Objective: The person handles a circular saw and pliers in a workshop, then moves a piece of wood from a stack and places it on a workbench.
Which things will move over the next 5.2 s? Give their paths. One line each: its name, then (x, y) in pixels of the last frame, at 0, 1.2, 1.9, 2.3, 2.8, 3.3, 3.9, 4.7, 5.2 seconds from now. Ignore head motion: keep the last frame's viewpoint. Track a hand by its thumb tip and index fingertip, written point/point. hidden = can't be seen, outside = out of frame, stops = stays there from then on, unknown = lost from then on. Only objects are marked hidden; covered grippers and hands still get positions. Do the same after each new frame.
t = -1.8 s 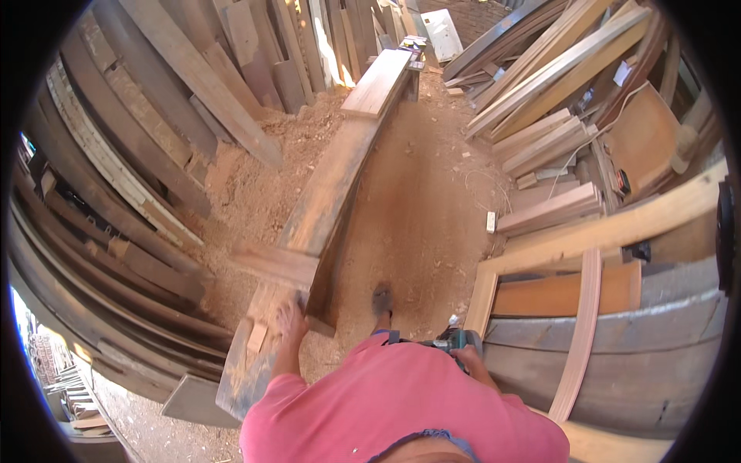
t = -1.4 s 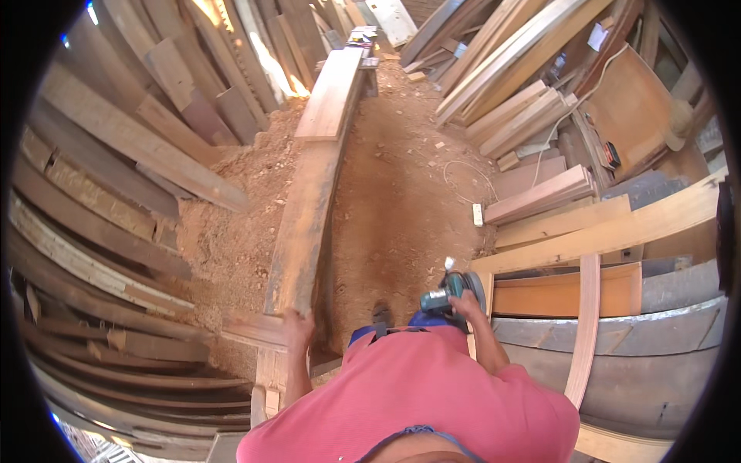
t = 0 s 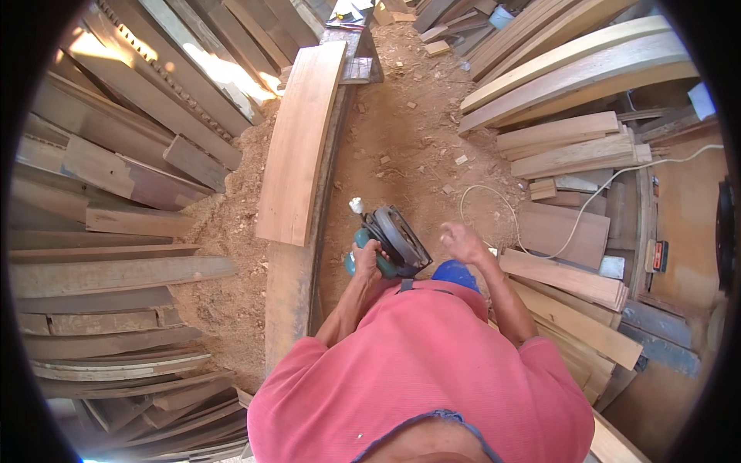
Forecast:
teal and grey circular saw: (388, 243) (395, 225) (389, 214) (384, 209) (389, 191) (372, 213) (382, 235) (391, 231) (391, 229)
left hand: (377, 244)/(370, 240) (395, 244)/(389, 220) (392, 234)/(384, 213) (381, 216)/(371, 200) (362, 190)/(361, 194) (373, 224)/(366, 209) (380, 265)/(375, 237) (388, 261)/(386, 232) (389, 258)/(389, 229)
right hand: (441, 240)/(441, 229) (398, 187)/(398, 194) (406, 183)/(408, 183) (436, 186)/(435, 191) (414, 238)/(413, 224) (421, 205)/(418, 207) (413, 212)/(416, 217) (407, 202)/(410, 203) (381, 195)/(387, 194)

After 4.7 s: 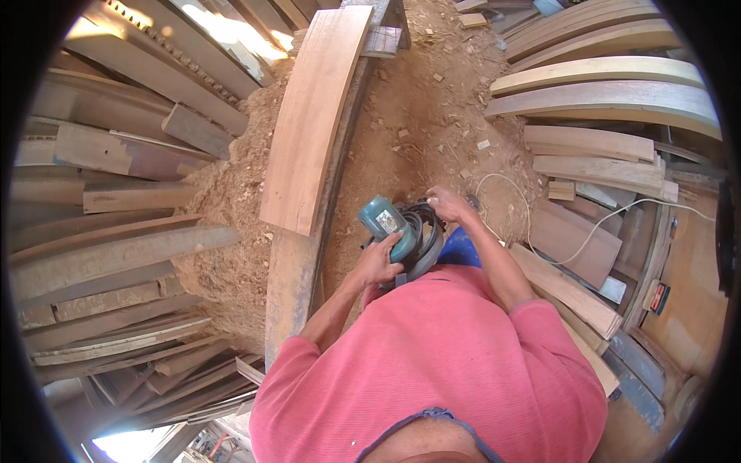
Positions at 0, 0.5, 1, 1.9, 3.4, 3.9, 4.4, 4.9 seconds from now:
teal and grey circular saw: (405, 234) (406, 231) (394, 195) (422, 157) (368, 212) (391, 228) (399, 224) (400, 224)
left hand: (398, 266)/(399, 233) (399, 263)/(402, 231) (376, 230)/(378, 197) (386, 215)/(404, 193) (376, 220)/(364, 213) (398, 247)/(388, 224) (397, 252)/(392, 221) (398, 254)/(394, 224)
right hand: (426, 198)/(428, 198) (399, 188)/(405, 184) (433, 154)/(433, 167) (515, 80)/(519, 82) (393, 225)/(398, 223) (390, 195)/(391, 194) (455, 210)/(448, 198) (426, 185)/(425, 183)

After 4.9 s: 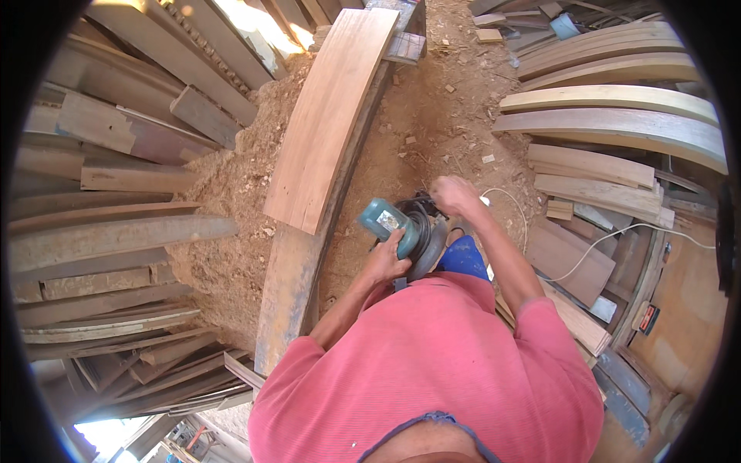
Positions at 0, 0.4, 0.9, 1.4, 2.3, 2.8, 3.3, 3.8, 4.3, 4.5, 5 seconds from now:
teal and grey circular saw: (409, 231) (415, 236) (409, 237) (410, 236) (391, 201) (383, 218) (398, 236) (421, 197) (412, 201) (407, 206) (389, 233)
left hand: (405, 261)/(402, 230) (410, 268)/(410, 235) (407, 266)/(406, 235) (408, 266)/(405, 233) (370, 200)/(367, 200) (374, 217)/(364, 211) (384, 253)/(388, 232) (391, 194)/(389, 197) (380, 202)/(379, 205) (382, 207)/(380, 209) (383, 246)/(378, 229)
right hand: (438, 195)/(437, 193) (418, 184)/(419, 177) (409, 204)/(418, 203) (418, 216)/(418, 210) (430, 238)/(428, 232) (429, 230)/(434, 233) (430, 162)/(437, 145) (430, 243)/(430, 227) (413, 246)/(416, 232) (415, 267)/(423, 264) (440, 159)/(436, 164)

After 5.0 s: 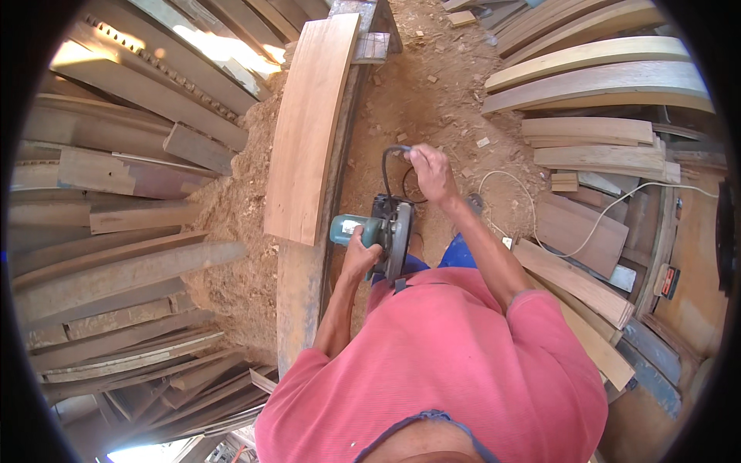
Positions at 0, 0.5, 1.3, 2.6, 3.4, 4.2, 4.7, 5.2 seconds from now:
teal and grey circular saw: (382, 234) (414, 230) (405, 188) (411, 218) (410, 192) (399, 232) (402, 216) (414, 212)
left hand: (378, 247)/(372, 232) (400, 250)/(408, 230) (369, 190)/(368, 194) (394, 232)/(398, 211) (375, 197)/(375, 199) (378, 250)/(380, 226) (374, 229)/(374, 233) (392, 228)/(393, 234)
right hand: (413, 152)/(411, 158) (442, 158)/(444, 150) (423, 246)/(425, 235) (474, 201)/(475, 202) (425, 254)/(425, 247) (429, 177)/(430, 174) (499, 221)/(499, 226) (518, 157)/(517, 161)

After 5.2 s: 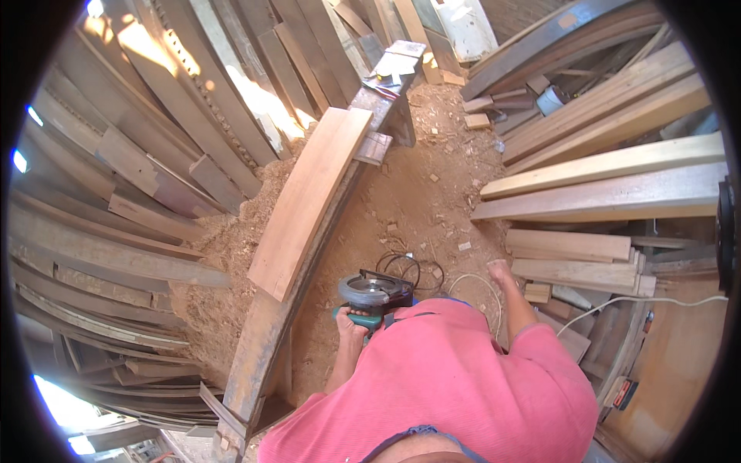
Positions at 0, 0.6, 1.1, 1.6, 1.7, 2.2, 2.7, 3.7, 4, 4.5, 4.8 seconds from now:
teal and grey circular saw: (374, 296) (365, 287) (373, 257) (387, 234) (387, 230) (399, 228) (389, 235) (393, 243) (395, 240) stops
red-handled pliers: (379, 90) (379, 90) (379, 90) (379, 90) (379, 90) (389, 96) (390, 134) (410, 187) (412, 181) stops
left hand: (351, 304)/(351, 309) (346, 300)/(346, 303) (361, 280)/(364, 283) (380, 254)/(383, 257) (381, 251)/(383, 254) (394, 251)/(397, 252) (384, 258)/(387, 260) (402, 267)/(407, 268) (404, 264)/(409, 265) stops
right hand: (489, 269)/(488, 272) (449, 215)/(452, 217) (415, 139)/(418, 142) (403, 109)/(403, 101) (402, 108)/(400, 100) (401, 107)/(402, 110) (410, 152)/(401, 153) (443, 185)/(435, 204) (444, 183)/(436, 197) (445, 183)/(438, 183) (451, 188)/(448, 191)

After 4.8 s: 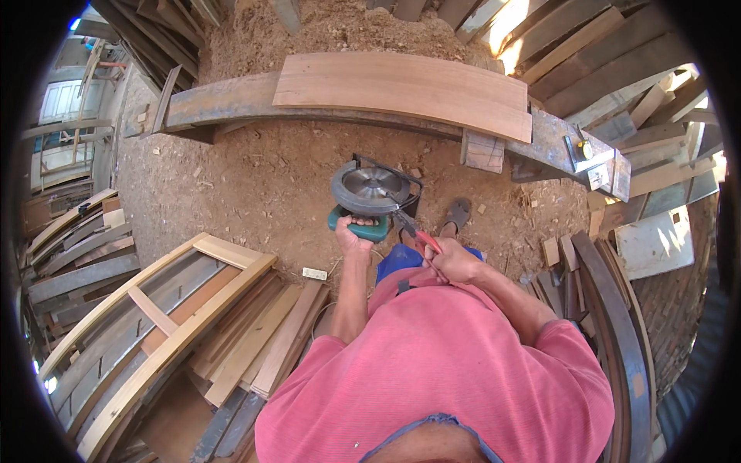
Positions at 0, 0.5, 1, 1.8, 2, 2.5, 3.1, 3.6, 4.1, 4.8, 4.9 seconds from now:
teal and grey circular saw: (374, 194) (378, 194) (378, 191) (381, 188) (382, 187) (378, 192) (385, 193) (398, 217) (379, 205) (391, 206) (393, 208)
red-handled pliers: (417, 233) (418, 230) (419, 227) (424, 225) (423, 224) (469, 214) (419, 196) (368, 151) (493, 167) (499, 115) (497, 109)
left hand: (350, 216)/(350, 222) (354, 213)/(354, 218) (354, 210)/(353, 216) (356, 208)/(356, 213) (356, 206)/(356, 213) (346, 220)/(347, 223) (359, 214)/(360, 217) (372, 230)/(374, 237) (346, 230)/(347, 235) (355, 237)/(355, 235) (357, 239)/(359, 234)
right hand: (430, 263)/(426, 260) (438, 247)/(423, 243) (440, 244)/(420, 242) (444, 242)/(428, 239) (439, 248)/(427, 246) (470, 246)/(464, 247) (427, 224)/(429, 214) (380, 173)/(386, 164) (478, 185)/(477, 184) (499, 136)/(509, 127) (502, 136)/(511, 128)

